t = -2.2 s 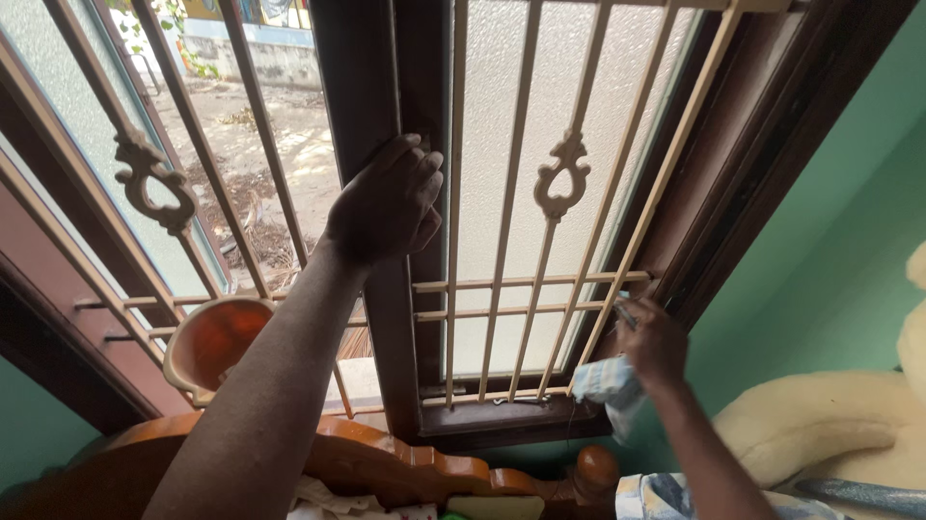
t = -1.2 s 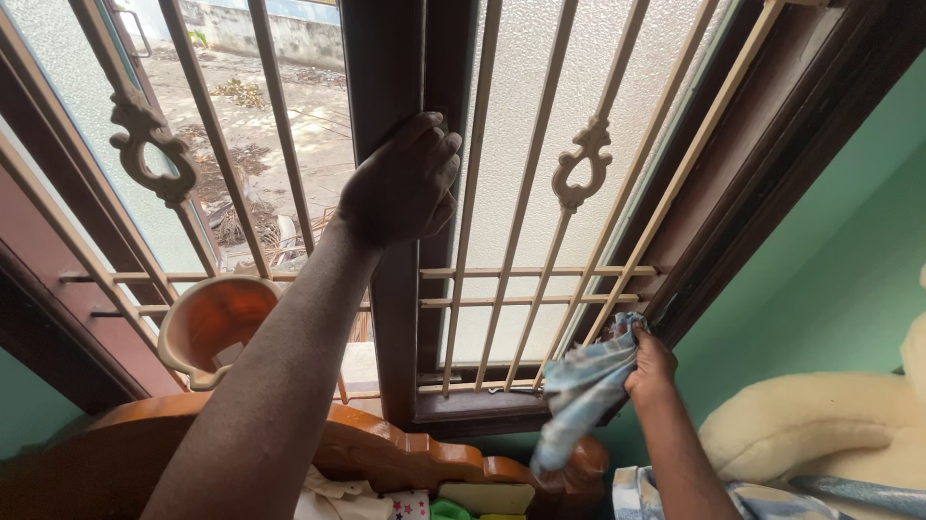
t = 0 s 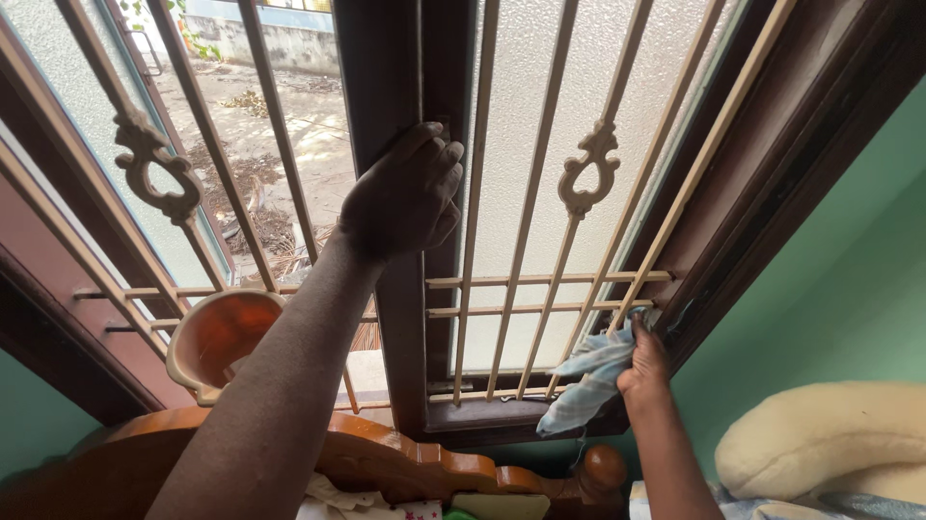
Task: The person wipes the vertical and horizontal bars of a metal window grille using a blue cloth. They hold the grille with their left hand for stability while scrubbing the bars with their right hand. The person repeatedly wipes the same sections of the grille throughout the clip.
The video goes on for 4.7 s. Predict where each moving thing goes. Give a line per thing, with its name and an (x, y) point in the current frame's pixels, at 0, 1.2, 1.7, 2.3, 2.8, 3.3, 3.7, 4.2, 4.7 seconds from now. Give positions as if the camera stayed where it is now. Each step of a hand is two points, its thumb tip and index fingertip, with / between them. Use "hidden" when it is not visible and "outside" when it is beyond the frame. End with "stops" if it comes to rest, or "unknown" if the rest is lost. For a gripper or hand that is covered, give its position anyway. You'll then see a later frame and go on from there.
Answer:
blue striped cloth: (592, 376) (563, 371) (568, 384) (540, 396) (525, 374) (529, 376) (529, 378) (502, 392) (494, 381)
right hand: (638, 314)/(630, 312) (604, 311)/(598, 316) (611, 327)/(610, 327) (584, 337)/(584, 336) (569, 314)/(564, 317) (576, 314)/(565, 321) (566, 311)/(560, 313) (541, 335)/(539, 336) (529, 317)/(521, 321)

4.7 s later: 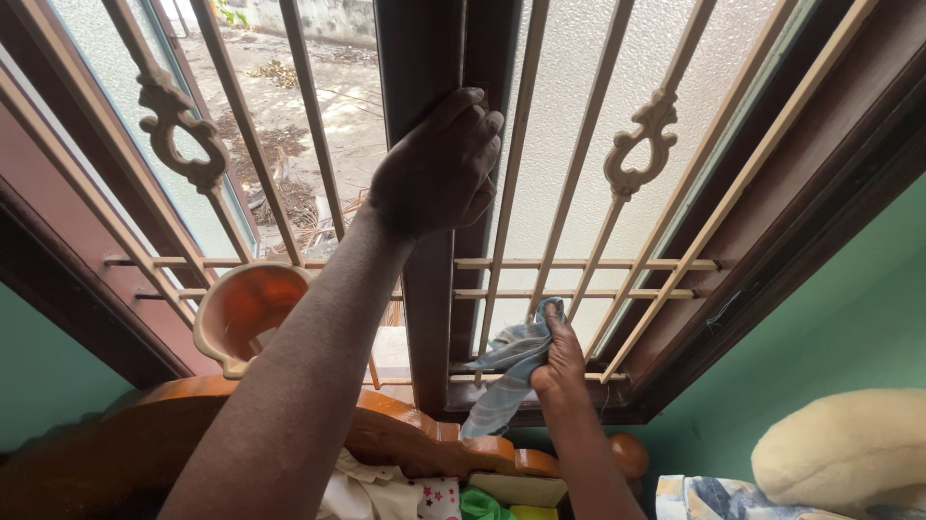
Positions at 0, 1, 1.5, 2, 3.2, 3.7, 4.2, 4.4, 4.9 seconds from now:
blue striped cloth: (514, 367) (513, 363) (487, 382) (471, 370) (440, 382) (433, 378) (567, 375) (463, 380) (489, 393)
left hand: (487, 162)/(482, 134) (492, 165)/(480, 131) (495, 169)/(481, 133) (489, 166)/(479, 131) (494, 170)/(478, 132) stops
right hand: (552, 304)/(544, 308) (561, 309)/(552, 315) (522, 328)/(519, 326) (510, 310)/(506, 310) (462, 317)/(460, 321) (462, 310)/(461, 314) (470, 294)/(465, 270) (454, 296)/(448, 284) (456, 293)/(445, 283)

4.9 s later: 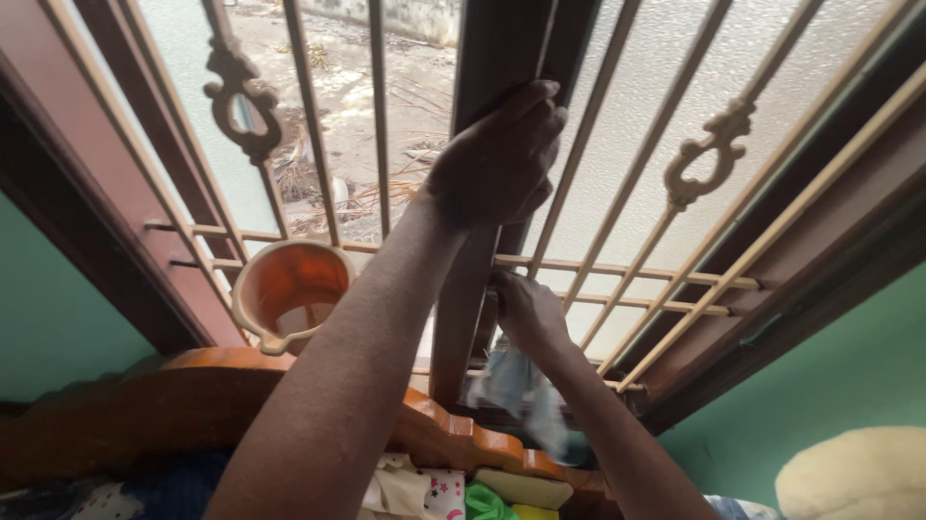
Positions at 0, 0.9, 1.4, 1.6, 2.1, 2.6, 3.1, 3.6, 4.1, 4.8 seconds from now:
blue striped cloth: (517, 390) (541, 354) (550, 380) (524, 350) (534, 376) (589, 362) (609, 368) (575, 345) (639, 414) (631, 364)
left hand: (556, 170)/(532, 126) (548, 159)/(525, 127) (549, 157)/(520, 132) (549, 158)/(527, 125) (554, 151)/(524, 134) (555, 153)/(532, 124) (548, 160)/(531, 118) (554, 170)/(532, 121) stops
right hand: (491, 287)/(480, 276) (547, 287)/(532, 280) (542, 291)/(526, 288) (552, 311)/(560, 301) (552, 303)/(537, 281) (603, 303)/(590, 281) (592, 284)/(600, 314) (605, 310)/(609, 306) (661, 324)/(654, 298) (648, 307)/(641, 299)

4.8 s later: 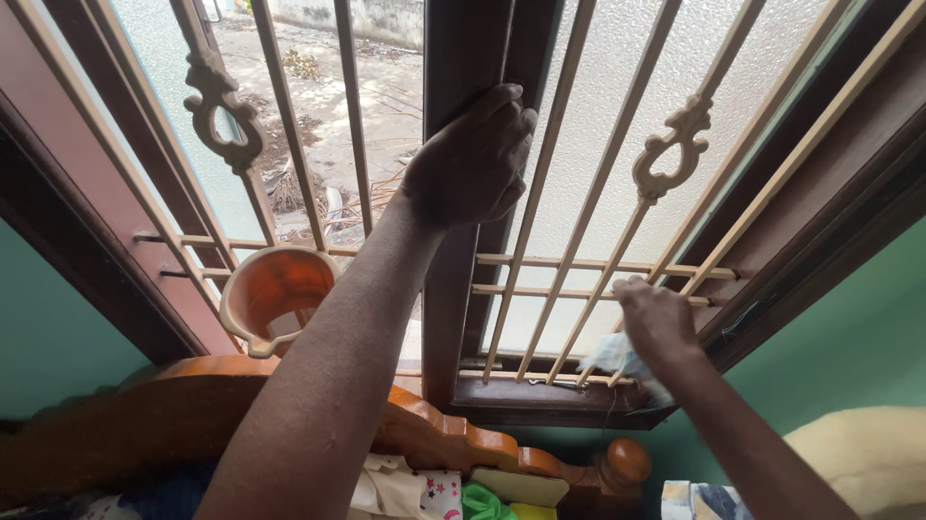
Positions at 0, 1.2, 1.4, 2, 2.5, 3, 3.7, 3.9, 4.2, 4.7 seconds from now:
blue striped cloth: (619, 358) (668, 378) (644, 373) (633, 379) (649, 388) (694, 375) (684, 383) (704, 389) (694, 419) (718, 462)
left hand: (528, 172)/(510, 123) (519, 173)/(512, 130) (518, 167)/(509, 131) (517, 168)/(511, 128) (520, 168)/(514, 131) (515, 170)/(511, 129) (517, 170)/(508, 132) (515, 162)/(514, 128) (516, 172)/(520, 136) (545, 217)/(552, 171)
right hand: (633, 301)/(626, 294) (673, 299)/(661, 280) (659, 304)/(644, 291) (659, 300)/(646, 284) (674, 318)/(649, 298) (709, 297)/(699, 280) (702, 310)/(690, 298) (722, 331)/(691, 314) (729, 352)/(706, 323) (816, 403)/(770, 381)

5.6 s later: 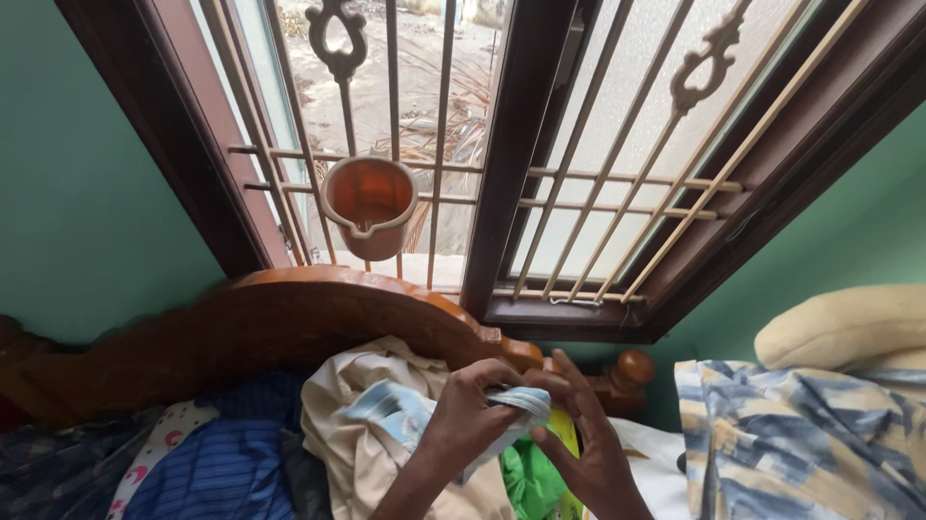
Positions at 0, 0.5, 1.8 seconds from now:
blue striped cloth: (506, 422) (530, 473) (641, 420)
left hand: (528, 407)/(523, 386) (535, 393)/(537, 397) (655, 380)/(658, 367)
right hand: (538, 434)/(563, 367) (554, 455)/(535, 443) (654, 398)/(653, 382)

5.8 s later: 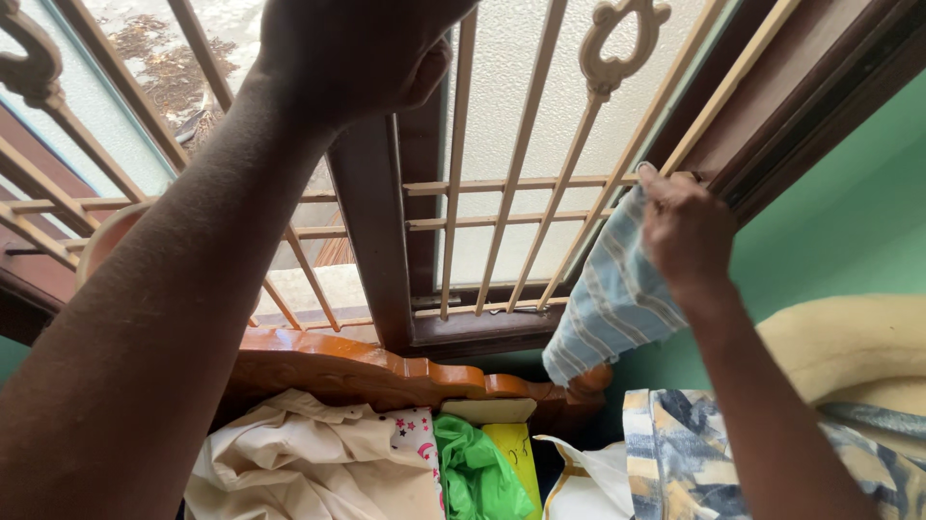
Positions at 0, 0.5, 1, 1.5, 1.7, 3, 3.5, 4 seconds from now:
blue striped cloth: (613, 293) (609, 293) (559, 284) (580, 285) (565, 281) (529, 302) (527, 284) (495, 300)
right hand: (643, 193)/(640, 171) (630, 206)/(624, 185) (586, 188)/(578, 164) (597, 179)/(582, 163) (584, 181)/(569, 166) (541, 187)/(534, 172) (540, 189)/(530, 173) (502, 197)/(494, 165)

